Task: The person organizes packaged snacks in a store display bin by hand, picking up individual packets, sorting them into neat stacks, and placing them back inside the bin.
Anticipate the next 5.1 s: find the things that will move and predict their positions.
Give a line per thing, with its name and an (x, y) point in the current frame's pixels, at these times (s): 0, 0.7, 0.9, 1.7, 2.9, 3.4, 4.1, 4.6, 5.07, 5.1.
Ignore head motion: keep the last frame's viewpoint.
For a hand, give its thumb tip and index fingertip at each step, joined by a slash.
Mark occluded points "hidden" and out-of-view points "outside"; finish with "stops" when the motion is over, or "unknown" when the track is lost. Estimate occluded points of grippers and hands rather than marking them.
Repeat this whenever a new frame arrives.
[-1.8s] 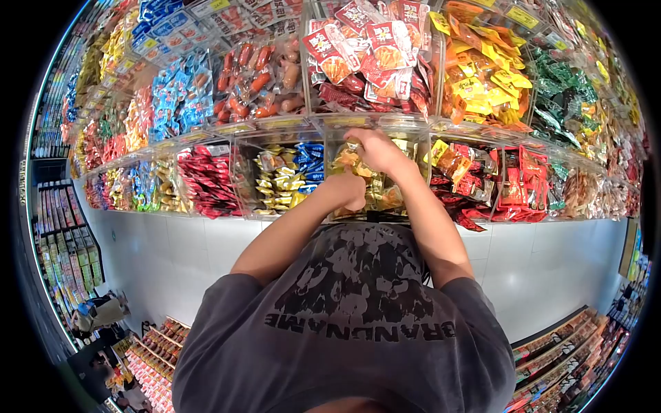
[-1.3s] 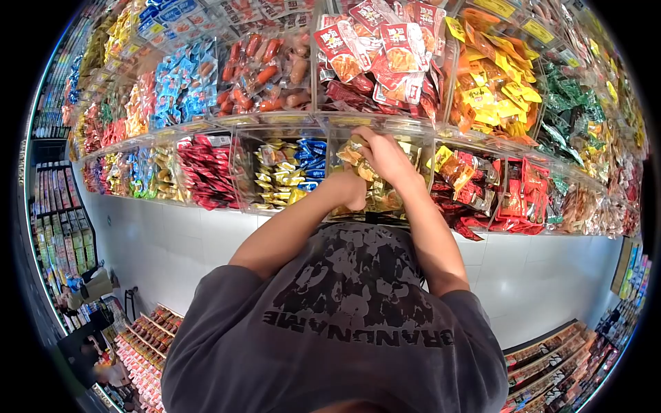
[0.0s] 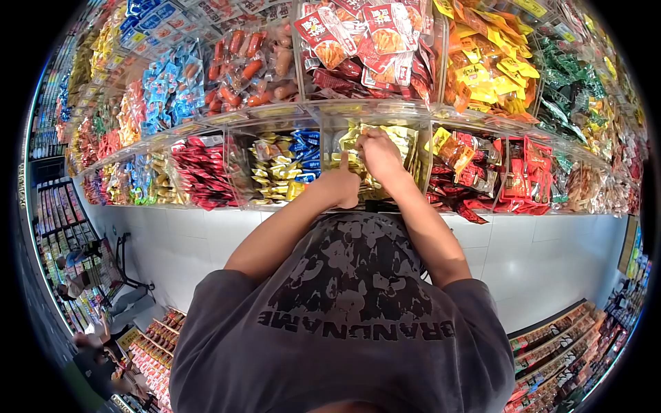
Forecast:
gold snack packet: (351, 142) (341, 158) (341, 160) hidden hidden hidden hidden hidden hidden hidden
gold snack packet: hidden hidden hidden (365, 153) (344, 140) (339, 151) (341, 145) hidden hidden hidden
right hand: (365, 152)/(362, 144) (350, 152)/(347, 148) (349, 152)/(344, 147) (378, 161)/(383, 150) (354, 141)/(352, 131) (349, 149)/(350, 147) (364, 150)/(353, 135) (365, 156)/(352, 138) (373, 169)/(363, 143) (374, 171)/(363, 143)

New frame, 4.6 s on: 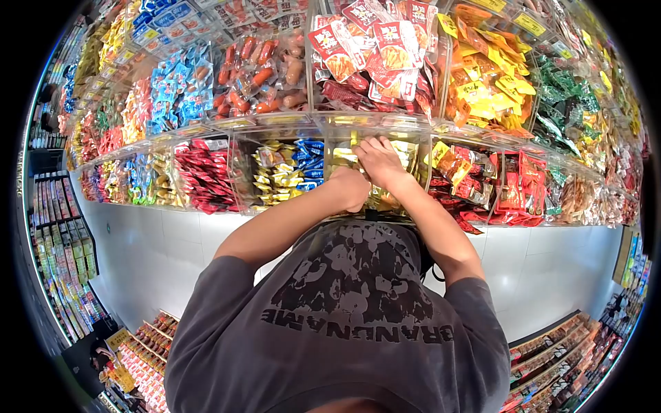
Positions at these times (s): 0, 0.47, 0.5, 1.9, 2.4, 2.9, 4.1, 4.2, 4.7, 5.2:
left hand: (349, 202)/(352, 196) (348, 202)/(354, 196) (348, 202)/(354, 196) (345, 204)/(356, 194) (346, 203)/(354, 195) (351, 199)/(358, 191) (353, 200)/(358, 194) (356, 197)/(363, 188) (353, 198)/(370, 184) (358, 195)/(372, 182)
right hand: (366, 167)/(355, 149) (373, 180)/(365, 154) (374, 182)/(365, 155) (379, 192)/(371, 169) (379, 195)/(370, 168) (381, 189)/(375, 163) (389, 177)/(394, 156) (389, 179)/(397, 155) (414, 162)/(421, 146) (409, 193)/(423, 172)

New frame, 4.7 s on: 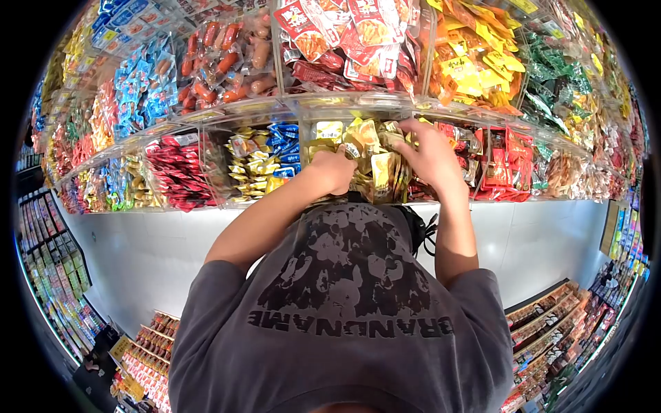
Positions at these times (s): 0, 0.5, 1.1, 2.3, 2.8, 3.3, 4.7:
stack of gold snack packets: (328, 165) (332, 179) (319, 172) (399, 172) (398, 154) (357, 129) (322, 148)
left hand: (333, 182)/(350, 166) (338, 179)/(352, 163) (329, 172)/(336, 159) (329, 144)/(329, 134) (351, 172)/(332, 138) (337, 172)/(329, 149) (338, 189)/(333, 160)
right hand: (397, 143)/(404, 125) (392, 174)/(406, 152) (336, 151)/(329, 128) (409, 169)/(416, 152) (410, 151)/(418, 135) (355, 136)/(372, 112) (330, 150)/(329, 136)

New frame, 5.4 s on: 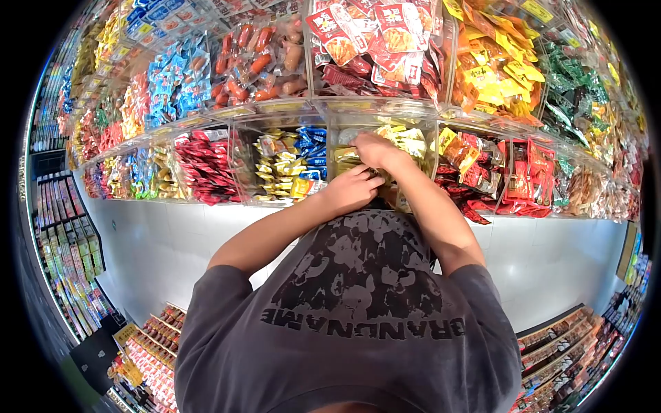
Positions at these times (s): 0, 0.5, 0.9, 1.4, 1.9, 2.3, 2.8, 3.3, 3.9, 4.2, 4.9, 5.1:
gold snack packet: hidden hidden hidden (377, 151) (350, 136) (351, 137) (357, 134) (355, 158) hidden hidden hidden hidden
left hand: (367, 197)/(376, 188) (359, 193)/(368, 182) (359, 196)/(368, 167) (357, 195)/(361, 163) (357, 195)/(359, 165) (356, 198)/(365, 162) (345, 198)/(342, 156) (347, 202)/(344, 152) (354, 208)/(360, 159) (350, 196)/(358, 151) (355, 188)/(359, 146) (354, 189)/(363, 146)
right hand: (361, 148)/(359, 146) (373, 160)/(361, 140) (371, 159)/(369, 150) (389, 141)/(388, 133) (361, 125)/(361, 120) (356, 127)/(353, 121) (350, 136)/(356, 129) (345, 150)/(355, 145) (368, 142)/(353, 151) (377, 139)/(361, 146) (369, 145)/(366, 135) (382, 145)/(377, 132)

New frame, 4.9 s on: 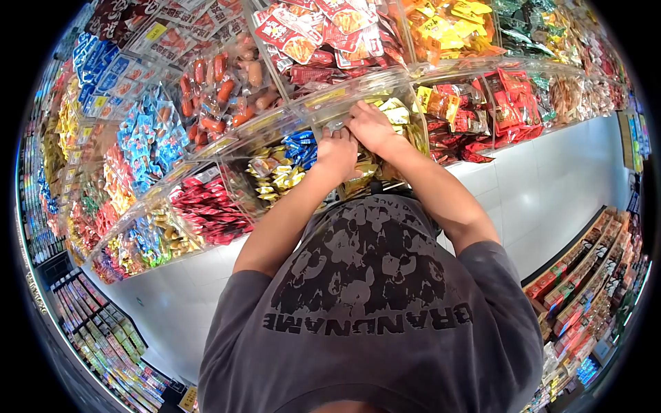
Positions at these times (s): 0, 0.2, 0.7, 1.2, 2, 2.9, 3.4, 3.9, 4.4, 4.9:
gold snack packet: hidden hidden (338, 125) (338, 127) (341, 142) hidden hidden hidden hidden hidden
left hand: (358, 175)/(346, 134) (357, 175)/(350, 132) (355, 176)/(347, 137) (356, 178)/(351, 139) (358, 182)/(356, 147) (342, 184)/(356, 136) (345, 188)/(358, 145) (356, 149)/(354, 133) (356, 141)/(351, 125) (347, 133)/(358, 122)
right hand: (355, 129)/(348, 122) (367, 124)/(358, 114) (347, 126)/(348, 119) (345, 123)/(343, 108) (346, 142)/(342, 137) (374, 118)/(356, 129) (379, 144)/(364, 149) (375, 146)/(358, 155) (380, 146)/(358, 153) (393, 163)/(397, 158)

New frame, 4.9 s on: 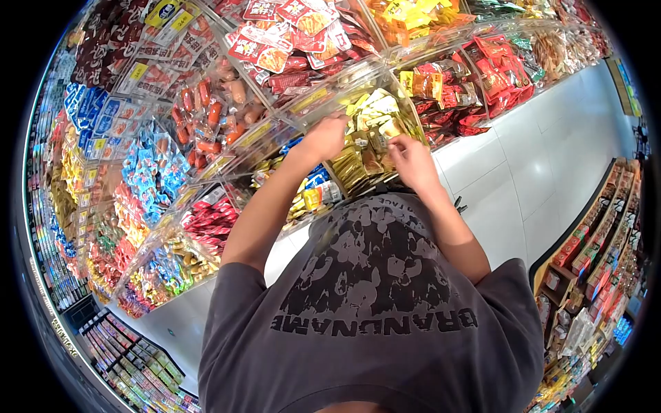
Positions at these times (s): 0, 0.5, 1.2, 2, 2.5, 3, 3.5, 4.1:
left hand: (339, 131)/(348, 119) (359, 136)/(361, 131) (354, 114)/(355, 108) (329, 115)/(334, 108) (321, 119)/(331, 109) (332, 119)/(339, 109) (333, 112)/(335, 108) (335, 127)/(343, 119)
right hand: (388, 151)/(392, 146) (399, 158)/(407, 149) (380, 147)/(381, 133) (342, 141)/(339, 124) (339, 143)/(342, 121) (345, 150)/(343, 128) (345, 148)/(345, 124) (346, 150)/(345, 135)

